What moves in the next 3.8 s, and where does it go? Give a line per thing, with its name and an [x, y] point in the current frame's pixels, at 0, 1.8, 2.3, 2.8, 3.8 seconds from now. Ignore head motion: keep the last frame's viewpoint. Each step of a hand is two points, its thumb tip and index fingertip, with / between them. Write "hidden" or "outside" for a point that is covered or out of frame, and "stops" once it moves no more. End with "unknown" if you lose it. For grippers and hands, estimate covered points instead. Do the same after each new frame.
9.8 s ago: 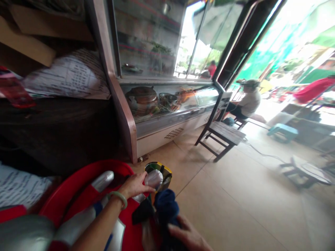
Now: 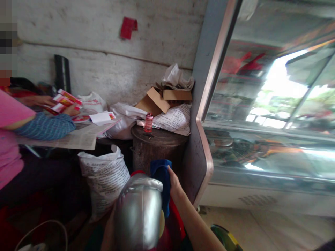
blue cloth: [163, 180] hidden [194, 250] [201, 236] [193, 206]
silver and red Ultraman plush toy: hidden [143, 219] [153, 227] [155, 218] [154, 217]
right hand: [166, 164]/[158, 168] [187, 247]/[185, 220] [191, 247]/[185, 235] [190, 198]/[185, 197] [182, 185]/[180, 188]

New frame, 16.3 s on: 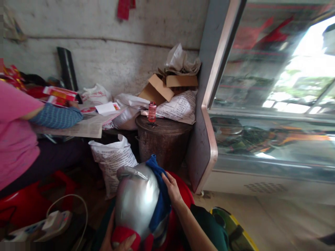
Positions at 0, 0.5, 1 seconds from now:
right hand: [162, 173]/[157, 171] [165, 178]/[164, 175] [166, 181]/[166, 177]

